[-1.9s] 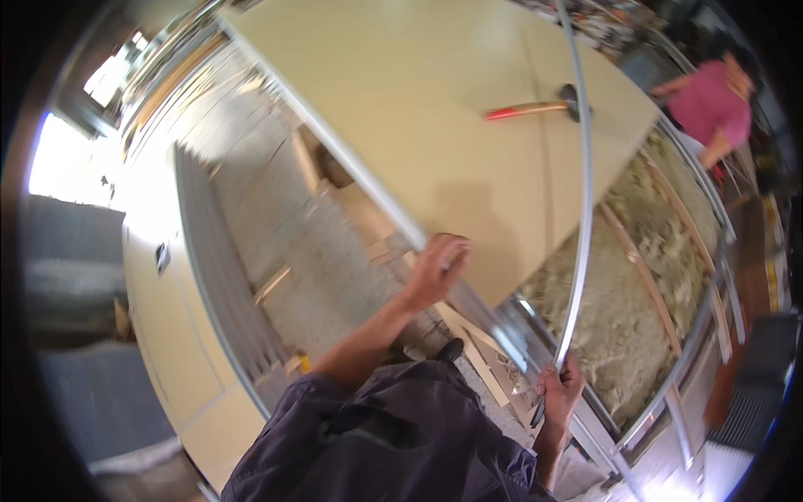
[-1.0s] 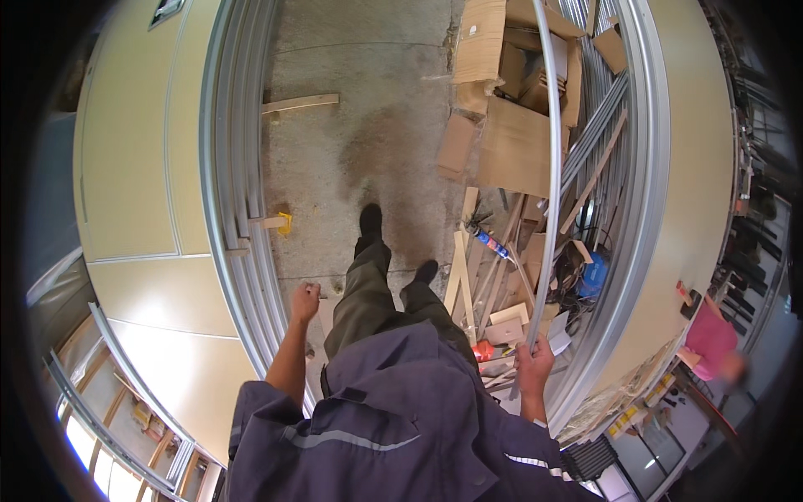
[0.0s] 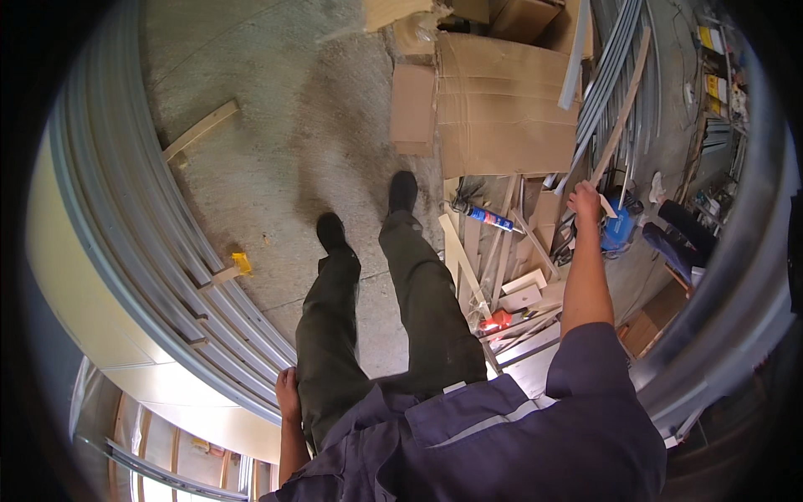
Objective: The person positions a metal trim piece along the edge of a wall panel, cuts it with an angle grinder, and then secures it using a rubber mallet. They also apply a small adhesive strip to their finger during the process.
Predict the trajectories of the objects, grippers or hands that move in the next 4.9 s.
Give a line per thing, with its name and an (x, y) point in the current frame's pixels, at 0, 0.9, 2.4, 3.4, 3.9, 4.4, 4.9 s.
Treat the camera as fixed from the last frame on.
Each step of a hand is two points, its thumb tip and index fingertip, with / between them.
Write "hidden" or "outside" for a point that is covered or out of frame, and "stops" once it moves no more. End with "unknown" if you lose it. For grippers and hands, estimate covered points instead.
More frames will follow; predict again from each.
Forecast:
long silver metal trim strip: hidden (600, 207) (642, 453) (657, 422) (668, 426) stops
left hand: (290, 369)/(295, 370) (286, 329)/(281, 326) (640, 430)/(642, 418) (640, 410)/(641, 404) (640, 411)/(642, 404) (640, 405)/(643, 397) (641, 404)/(643, 395)
right hand: (575, 182)/(576, 177) (525, 298)/(522, 304) (592, 441)/(597, 430) (630, 400)/(626, 392) (609, 442)/(626, 441) (605, 472)/(615, 473) (603, 481)/(608, 486)

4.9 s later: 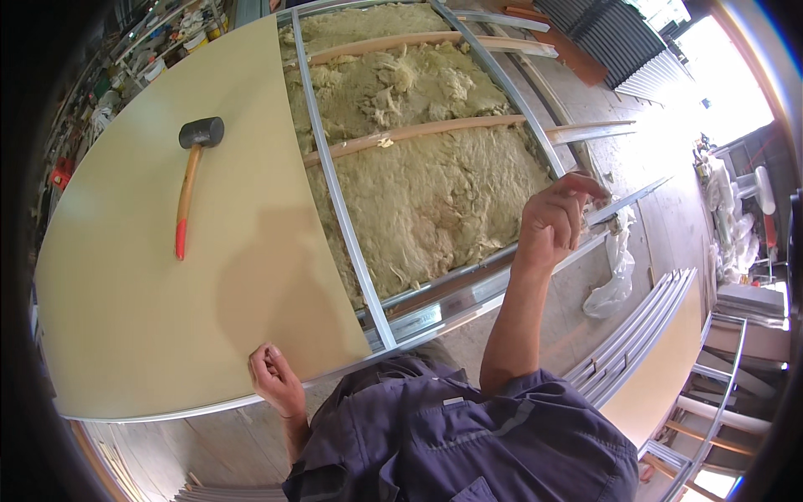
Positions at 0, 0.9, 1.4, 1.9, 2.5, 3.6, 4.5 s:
long silver metal trim strip: (326, 163) (326, 163) (314, 156) (318, 155) (308, 163) (317, 214) (325, 225)
right hand: (590, 186)/(599, 179) (395, 227)/(393, 233) (356, 248)/(352, 261) (363, 248)/(364, 266) (363, 243)/(362, 262) (352, 243)/(351, 261) (345, 244)/(346, 262)

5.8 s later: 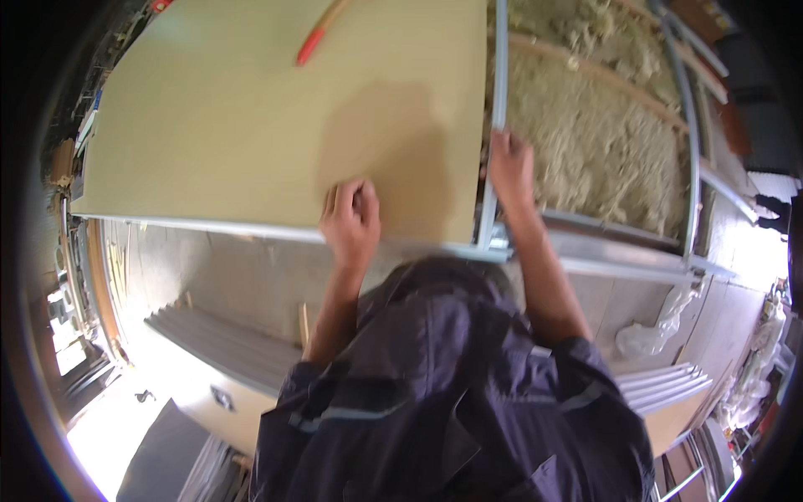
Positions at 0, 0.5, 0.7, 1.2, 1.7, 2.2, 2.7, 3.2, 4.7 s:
long silver metal trim strip: (501, 69) (506, 60) (503, 57) (505, 50) (500, 46) (500, 72) (508, 88) (501, 92) (618, 160)
right hand: (502, 127)/(491, 144) (499, 126)/(494, 130) (494, 124)/(490, 126) (489, 127)/(489, 125) (491, 127)/(485, 125) (492, 121)/(496, 130) (502, 123)/(503, 123) (494, 121)/(494, 122) (600, 256)/(598, 237)

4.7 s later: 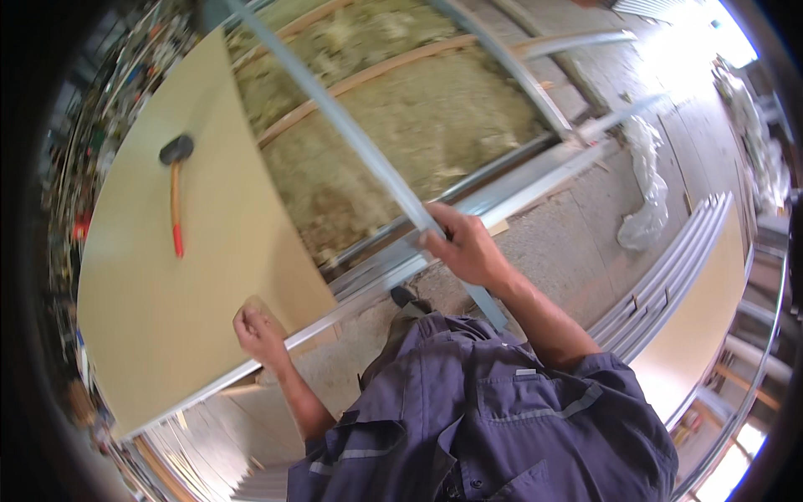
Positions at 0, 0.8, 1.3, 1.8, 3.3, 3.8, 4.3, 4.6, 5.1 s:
long silver metal trim strip: (370, 153) (619, 196) (686, 154) (688, 106) (607, 13) outside outside outside outside
left hand: (252, 308)/(252, 306) (642, 258)/(637, 246) (688, 156)/(679, 155) (692, 106)/(685, 107) (608, 10)/(609, 17) outside outside outside outside
right hand: (425, 235)/(417, 219) (662, 253)/(660, 244) (646, 289)/(642, 294) (685, 228)/(683, 232) outside outside outside outside outside

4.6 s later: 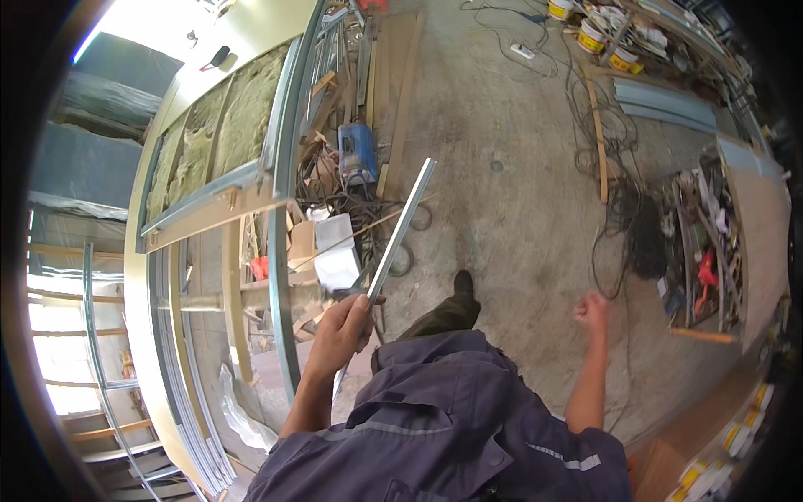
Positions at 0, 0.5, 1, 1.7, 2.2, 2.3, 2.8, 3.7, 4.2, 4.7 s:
long silver metal trim strip: (373, 294) (422, 41) outside outside outside outside outside outside outside outside
left hand: (365, 299)/(381, 307) (413, 85)/(405, 89) (422, 6)/(416, 12) outside outside outside outside outside outside outside
right hand: (588, 297)/(583, 298) (574, 253)/(570, 257) (523, 24)/(522, 29) (523, 43)/(522, 47) outside outside outside outside outside outside

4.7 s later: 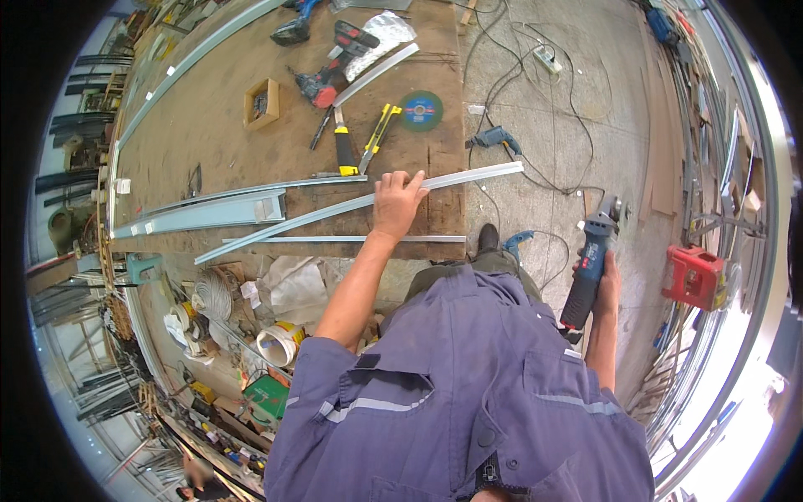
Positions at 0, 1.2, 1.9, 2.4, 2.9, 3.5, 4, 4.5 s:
blue and black angle grinder: (592, 261) (577, 189) (559, 220) (541, 222) (537, 215) (535, 212) (533, 210) (535, 218)
left hand: (426, 193)/(420, 172) (576, 244)/(567, 243) (469, 181)/(464, 173) (461, 180)/(453, 176) stops
right hand: (610, 249)/(588, 248) (607, 181)/(564, 177) (548, 223)/(559, 203) (529, 228)/(548, 199) (527, 222)/(544, 194) (525, 220)/(542, 193) (523, 216)/(542, 190) (521, 224)/(545, 199)

